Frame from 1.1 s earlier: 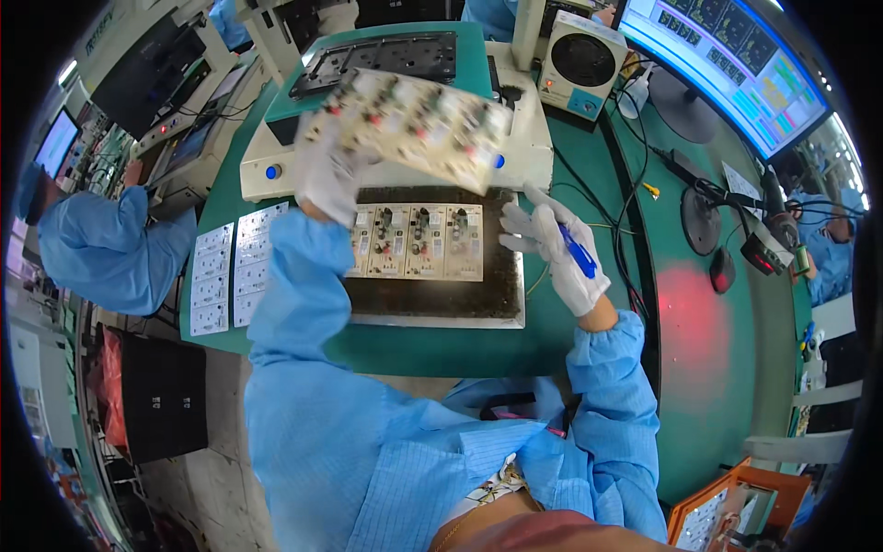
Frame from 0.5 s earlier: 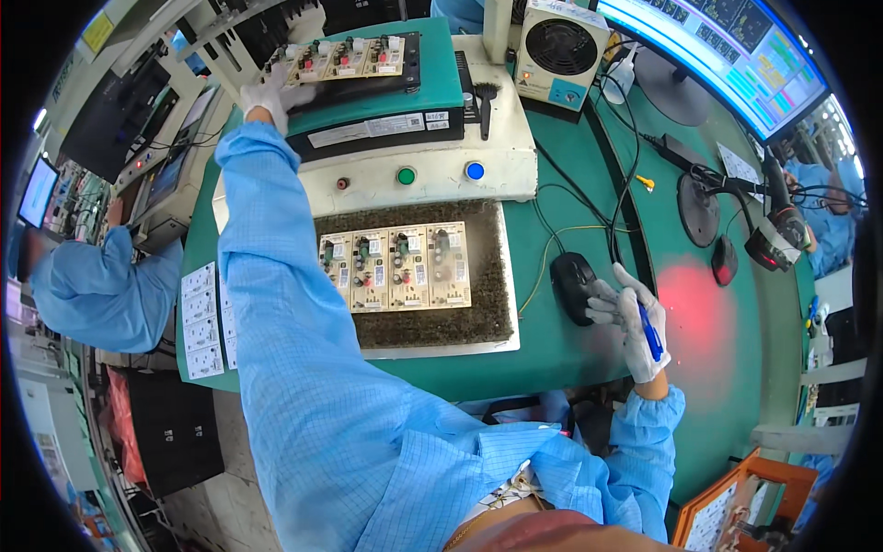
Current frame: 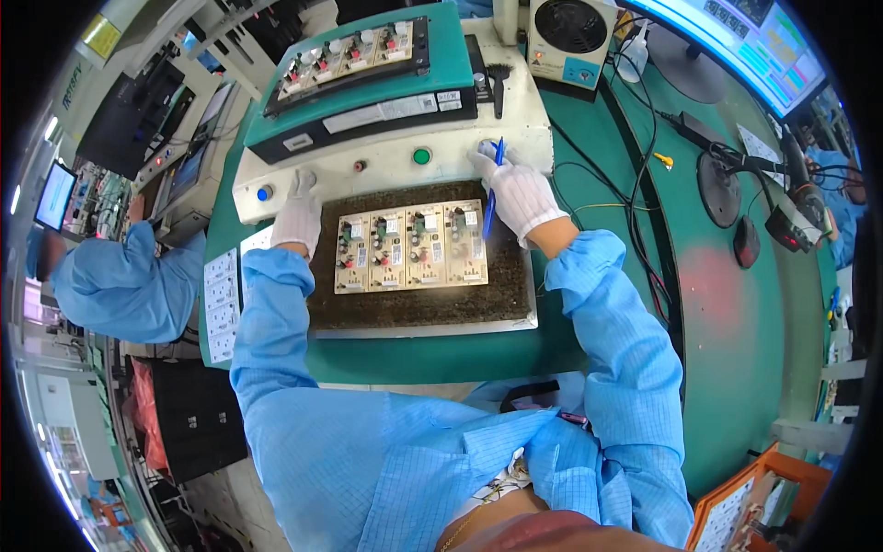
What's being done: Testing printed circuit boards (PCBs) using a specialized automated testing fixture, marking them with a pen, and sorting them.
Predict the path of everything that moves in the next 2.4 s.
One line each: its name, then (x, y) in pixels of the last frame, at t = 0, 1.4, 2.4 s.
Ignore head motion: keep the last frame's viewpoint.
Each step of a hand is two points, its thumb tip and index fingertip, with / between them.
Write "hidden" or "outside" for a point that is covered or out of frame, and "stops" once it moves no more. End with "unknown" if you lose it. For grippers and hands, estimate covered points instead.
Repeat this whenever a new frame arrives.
beige and white circuit board panel: (407, 247) (407, 247) (695, 399)
blue marker pen: (493, 193) (502, 214) (741, 470)
left hand: (293, 199)/(293, 172) (309, 226)/(322, 204) (565, 285)/(602, 255)
right hand: (494, 178)/(475, 157) (501, 196)/(503, 194) (714, 424)/(741, 446)

